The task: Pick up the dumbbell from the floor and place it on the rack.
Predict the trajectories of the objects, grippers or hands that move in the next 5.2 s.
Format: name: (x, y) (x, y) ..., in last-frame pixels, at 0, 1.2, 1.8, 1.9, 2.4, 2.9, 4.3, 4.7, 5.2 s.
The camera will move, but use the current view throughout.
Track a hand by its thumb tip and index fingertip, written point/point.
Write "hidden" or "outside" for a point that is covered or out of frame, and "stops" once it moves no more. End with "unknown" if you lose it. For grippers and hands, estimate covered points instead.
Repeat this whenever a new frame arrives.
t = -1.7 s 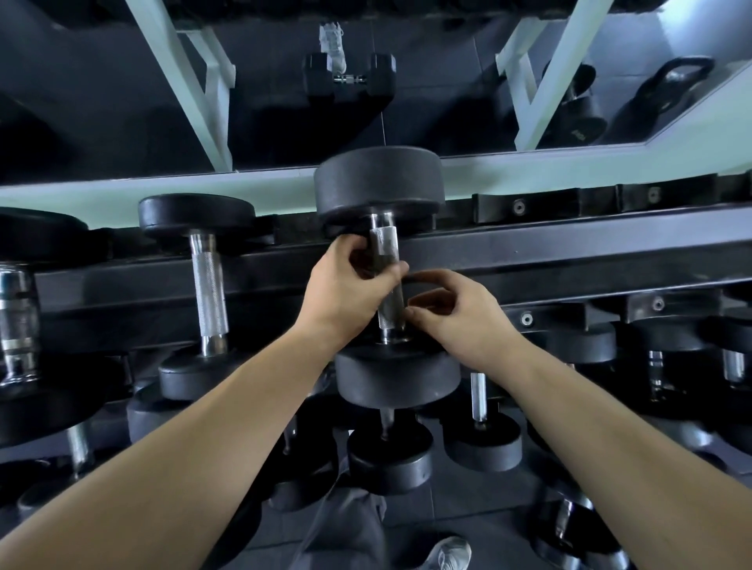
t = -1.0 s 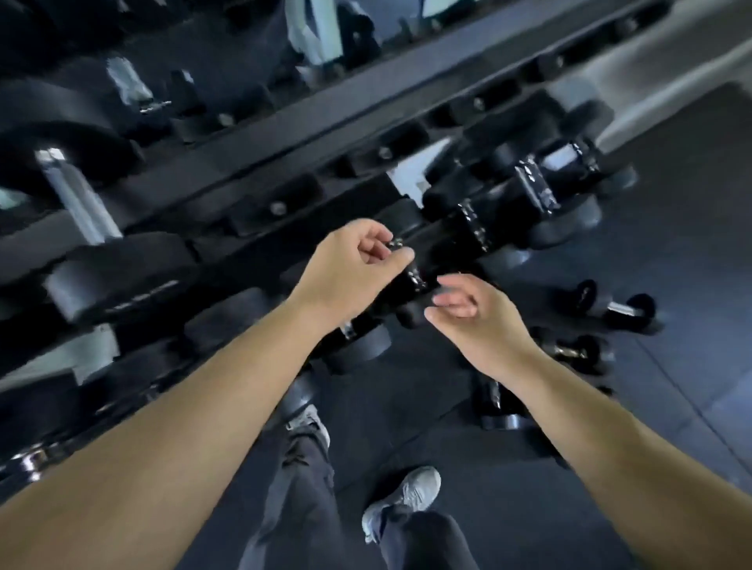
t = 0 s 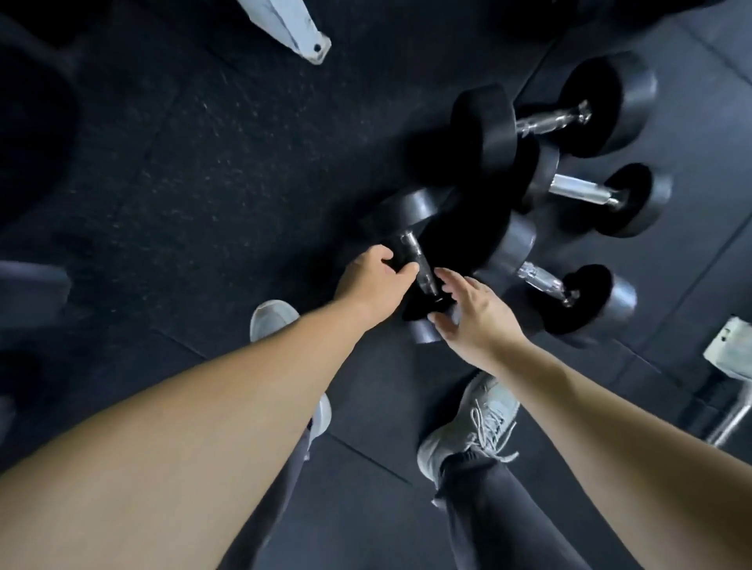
black dumbbell with dark contoured handle: (419, 264) (395, 326) hidden hidden hidden hidden hidden hidden hidden
left hand: (415, 258)/(391, 250) (398, 285)/(389, 306) unknown
right hand: (430, 316)/(437, 270) (402, 364)/(374, 276) unknown

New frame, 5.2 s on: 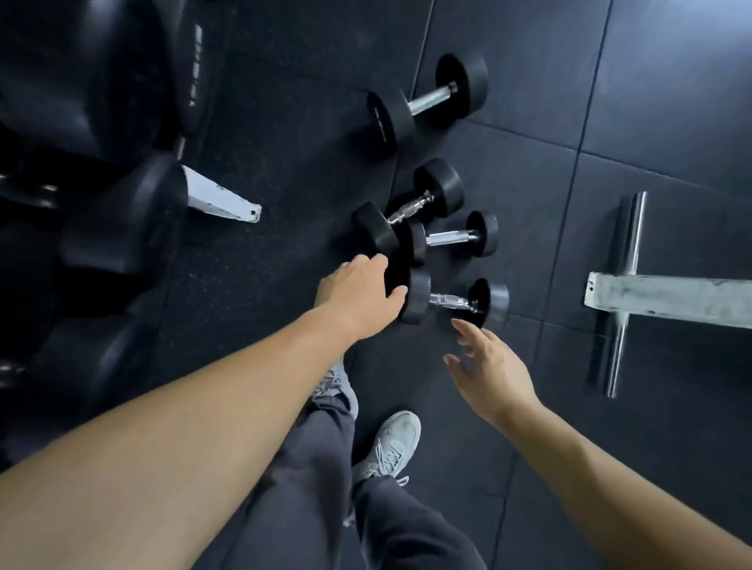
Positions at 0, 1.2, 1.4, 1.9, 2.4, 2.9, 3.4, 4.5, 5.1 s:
thick black dumbbell with contoured chrome handle: (450, 302) (451, 301) (452, 300) (456, 310) (464, 386) hidden hidden hidden hidden
left hand: (402, 284)/(383, 271) (445, 300)/(441, 316) (435, 291)/(437, 299) (437, 300)/(442, 307) (417, 355)/(427, 370) unknown
right hand: (447, 354)/(454, 318) (470, 309)/(448, 296) (465, 309)/(437, 296) (470, 316)/(435, 306) (490, 404)/(419, 369) unknown

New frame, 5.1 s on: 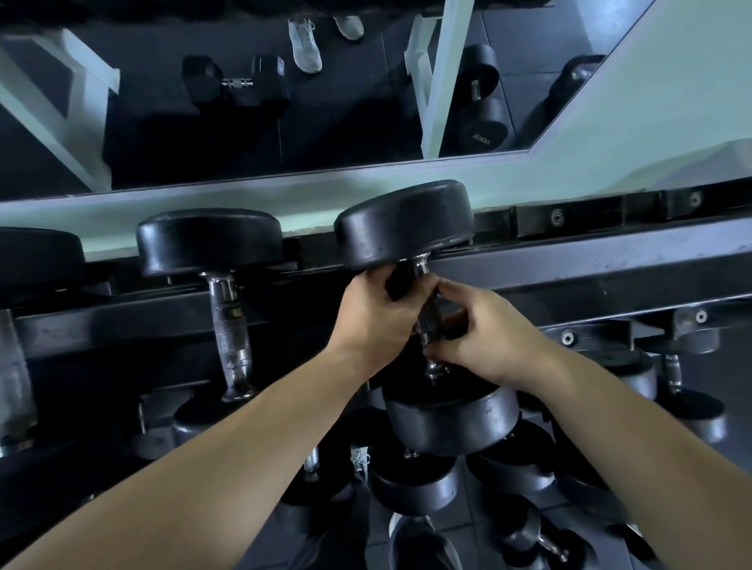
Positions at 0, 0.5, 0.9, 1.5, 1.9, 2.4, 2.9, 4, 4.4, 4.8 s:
left hand: (436, 273)/(430, 277) (426, 285)/(423, 288) (437, 293)/(431, 295) (450, 299)/(425, 308) (682, 441)/(640, 410) outside outside outside outside outside
right hand: (431, 348)/(410, 297) (425, 352)/(406, 297) (425, 350)/(415, 288) (474, 357)/(494, 288) (625, 522)/(646, 450) outside outside outside outside outside

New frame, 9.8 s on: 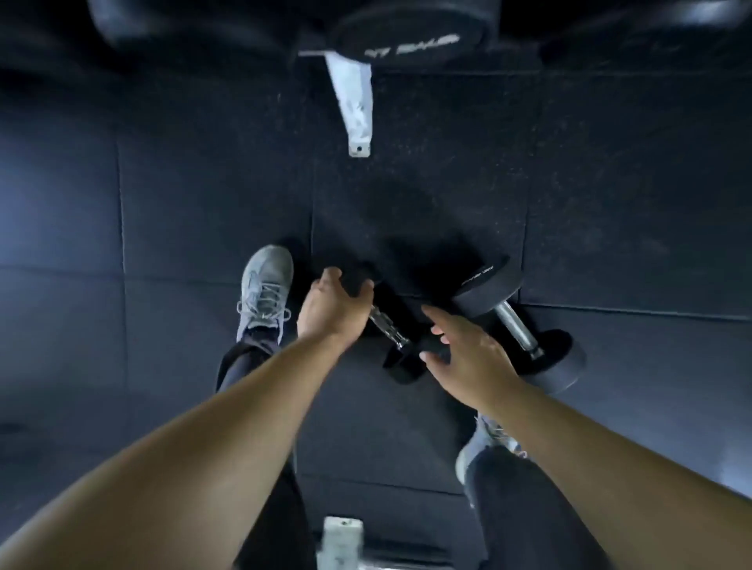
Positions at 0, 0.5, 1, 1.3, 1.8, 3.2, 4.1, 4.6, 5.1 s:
thick black dumbbell with ringed chrome handle: (385, 326) (381, 323) (382, 325) (381, 329) (358, 383) hidden hidden hidden hidden
left hand: (369, 278)/(341, 274) (379, 315)/(365, 326) (372, 303)/(374, 305) (370, 308)/(376, 311) (346, 350)/(345, 364) unknown
right hand: (422, 353)/(425, 304) (408, 340)/(397, 306) (391, 341)/(373, 307) (388, 343)/(369, 312) (362, 406)/(329, 359) unknown

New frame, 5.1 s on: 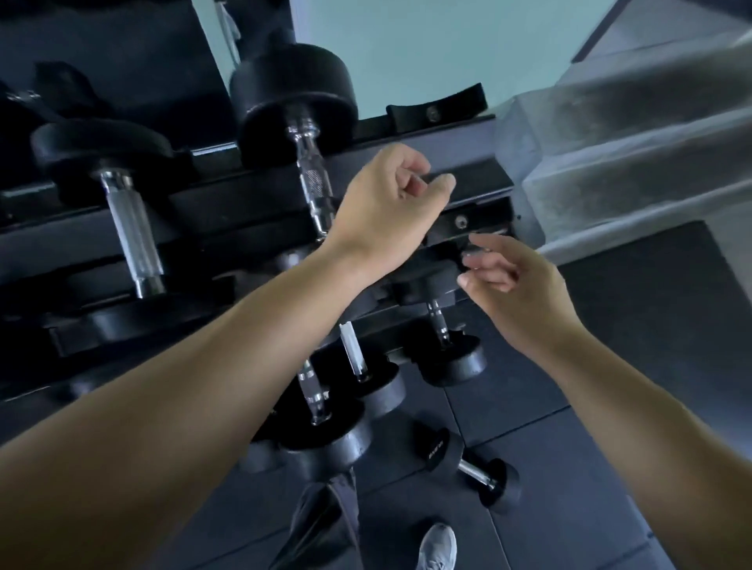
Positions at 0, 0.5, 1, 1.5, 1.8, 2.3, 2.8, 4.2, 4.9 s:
large matte black dumbbell with straight handle: (475, 472) (475, 472) (475, 472) (475, 472) (471, 472) (471, 472) (491, 503) (513, 229) (478, 146)
left hand: (448, 174)/(430, 172) (541, 425)/(500, 399) (466, 503)/(441, 501) (471, 492)/(454, 497) (466, 468)/(455, 466) (465, 466)/(458, 462) (483, 490)/(479, 490) (518, 189)/(502, 198) (481, 112)/(466, 129)
right hand: (463, 275)/(467, 238) (561, 509)/(550, 463) (528, 541)/(511, 512) (499, 499)/(481, 477) (484, 488)/(466, 466) (482, 484)/(461, 468) (500, 518)/(480, 493) (521, 255)/(502, 214) (485, 168)/(471, 121)

